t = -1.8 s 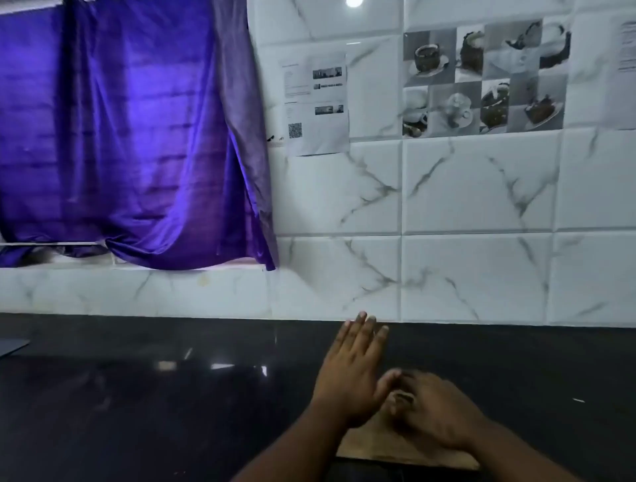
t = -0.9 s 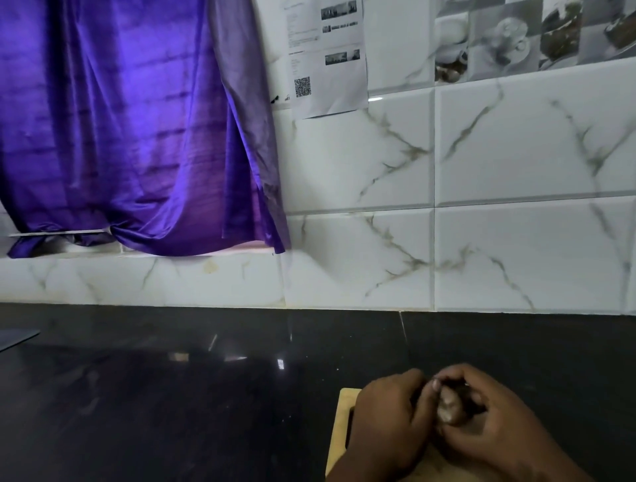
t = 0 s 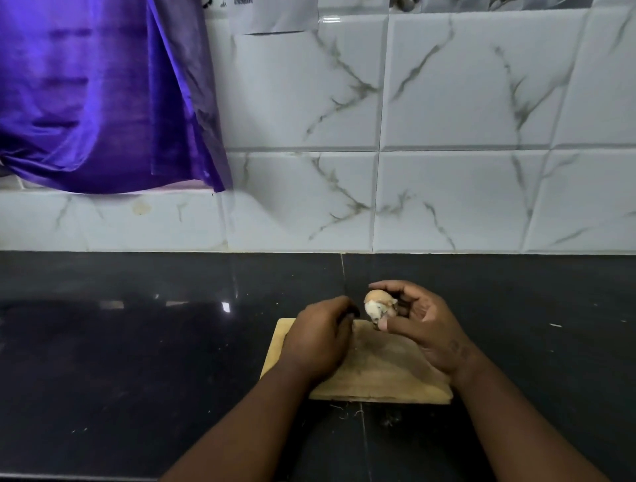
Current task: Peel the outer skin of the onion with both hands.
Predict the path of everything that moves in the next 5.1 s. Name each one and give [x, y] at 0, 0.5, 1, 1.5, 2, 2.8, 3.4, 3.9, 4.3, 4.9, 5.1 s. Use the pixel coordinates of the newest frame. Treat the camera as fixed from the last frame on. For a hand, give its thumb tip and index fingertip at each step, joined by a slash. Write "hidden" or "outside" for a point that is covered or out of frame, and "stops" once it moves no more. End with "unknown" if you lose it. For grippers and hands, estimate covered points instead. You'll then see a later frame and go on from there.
left hand: [349, 313]/[357, 316] [362, 314]/[365, 301] [355, 310]/[356, 308] [360, 327]/[357, 332] [363, 312]/[362, 295] [366, 315]/[368, 296] [355, 312]/[354, 308] [355, 317]/[345, 332] [360, 306]/[363, 292] [362, 310]/[362, 305] [359, 310]/[359, 308]
right hand: [381, 327]/[374, 289] [375, 331]/[367, 299] [372, 333]/[368, 298] [393, 315]/[382, 282] [379, 327]/[376, 297] [377, 325]/[374, 295] [378, 332]/[368, 299] [384, 316]/[374, 288] [381, 317]/[374, 295] stops

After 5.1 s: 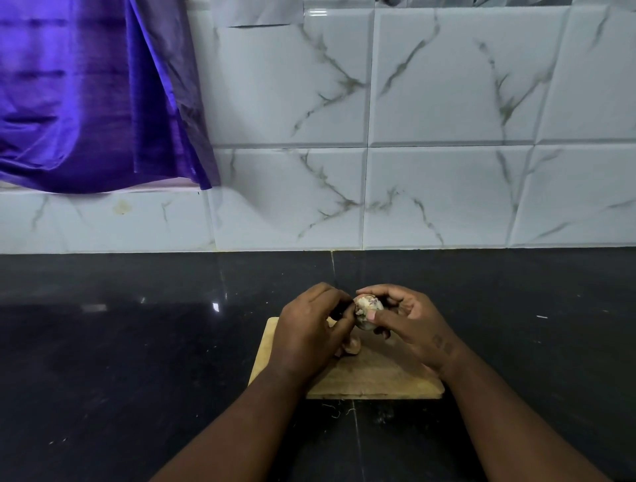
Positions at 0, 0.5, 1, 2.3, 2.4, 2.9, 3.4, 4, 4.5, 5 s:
small red onion: [368, 310] [373, 298] [370, 307] [369, 301] [370, 301] [365, 307] [363, 301] [365, 299] [363, 301] [369, 297]
left hand: [350, 308]/[350, 305] [351, 319]/[343, 326] [353, 303]/[351, 294] [349, 305]/[346, 301] [358, 308]/[353, 292] [341, 303]/[349, 297] [334, 298]/[334, 303] [347, 303]/[342, 311] [341, 301]/[339, 309] [340, 310]/[333, 316]
right hand: [369, 313]/[360, 295] [384, 302]/[369, 283] [371, 311]/[359, 284] [372, 301]/[367, 288] [370, 304]/[362, 286] [361, 323]/[358, 292] [363, 317]/[360, 283] [368, 310]/[361, 281] [366, 310]/[358, 283] [378, 303]/[362, 279]

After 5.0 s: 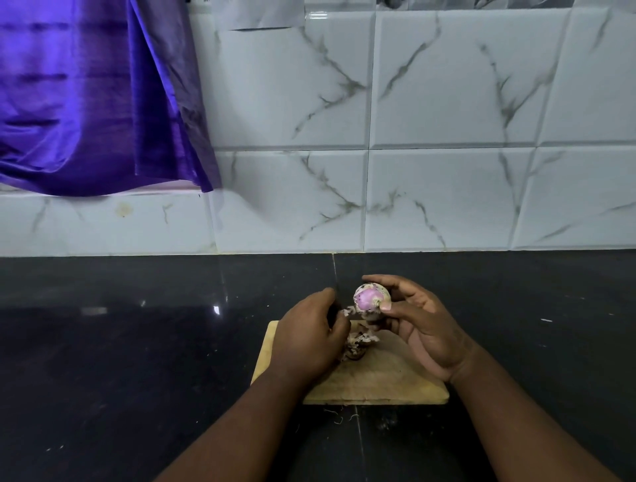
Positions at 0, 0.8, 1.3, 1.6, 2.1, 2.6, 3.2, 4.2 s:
left hand: [342, 314]/[335, 319] [355, 309]/[350, 306] [348, 305]/[344, 308] [341, 324]/[340, 323] [348, 305]/[346, 310] [342, 319]/[346, 314] [354, 306]/[354, 302] [347, 315]/[345, 325]
right hand: [380, 307]/[365, 282] [367, 319]/[361, 295] [368, 318]/[362, 290] [391, 303]/[372, 282] [383, 306]/[364, 290] [384, 306]/[363, 289] [372, 308]/[363, 301] [377, 304]/[363, 296]

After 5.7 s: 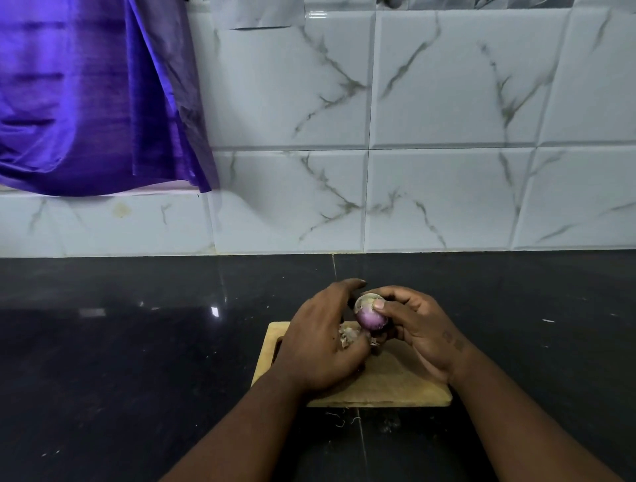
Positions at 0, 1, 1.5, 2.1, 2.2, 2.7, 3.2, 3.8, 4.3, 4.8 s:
left hand: [370, 330]/[364, 287] [362, 317]/[357, 300] [348, 311]/[353, 306] [352, 312]/[349, 311] [353, 313]/[347, 311] [346, 309]/[349, 315] [358, 313]/[353, 308] [354, 313]/[348, 315] [341, 314]/[336, 318] [352, 306]/[347, 302]

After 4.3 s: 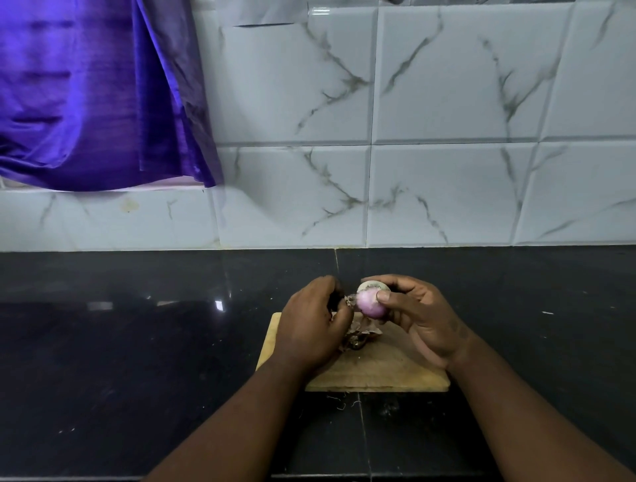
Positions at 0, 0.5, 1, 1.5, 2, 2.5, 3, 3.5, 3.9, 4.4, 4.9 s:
left hand: [343, 304]/[338, 307] [354, 295]/[348, 291] [340, 303]/[336, 305] [348, 295]/[353, 295] [349, 298]/[352, 305] [355, 299]/[353, 309] [348, 302]/[347, 311] [340, 297]/[345, 297] [350, 298]/[351, 298] [349, 295]/[348, 300] [357, 297]/[355, 296]
right hand: [376, 296]/[364, 284] [373, 300]/[366, 286] [378, 297]/[366, 279] [382, 295]/[365, 282] [380, 299]/[363, 287] [380, 300]/[361, 286] [376, 300]/[361, 287] [373, 299]/[362, 286] [369, 301]/[362, 293] [373, 297]/[364, 290] [370, 307]/[363, 294]

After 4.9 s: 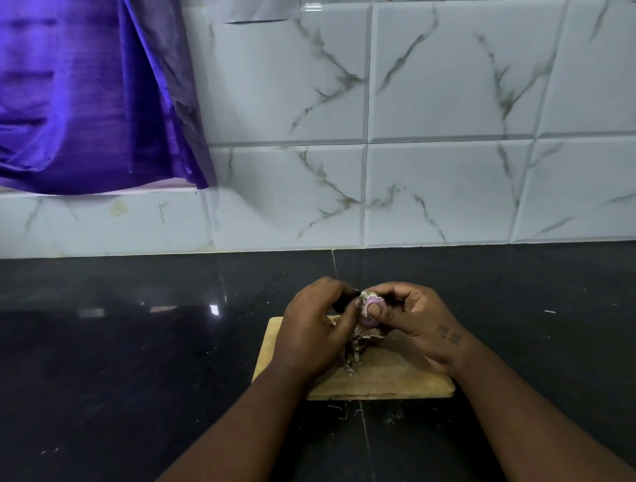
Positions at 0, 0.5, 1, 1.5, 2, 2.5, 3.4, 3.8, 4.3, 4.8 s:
small red onion: [372, 309] [368, 305] [372, 297] [370, 300] [375, 296] [369, 306] stops
left hand: [357, 300]/[355, 299] [343, 301]/[342, 308] [347, 297]/[346, 296] [348, 303]/[356, 295] [347, 305]/[348, 286] [355, 303]/[352, 303] [348, 299]/[345, 302] [347, 297]/[350, 296] [348, 302]/[349, 305] [354, 302]/[350, 305]
right hand: [371, 311]/[363, 297] [373, 310]/[370, 286] [379, 294]/[371, 284] [378, 297]/[367, 287] [381, 292]/[376, 283] [371, 307]/[369, 294] [373, 302]/[369, 293] [369, 306]/[365, 296] [372, 306]/[365, 297] [374, 302]/[369, 296]

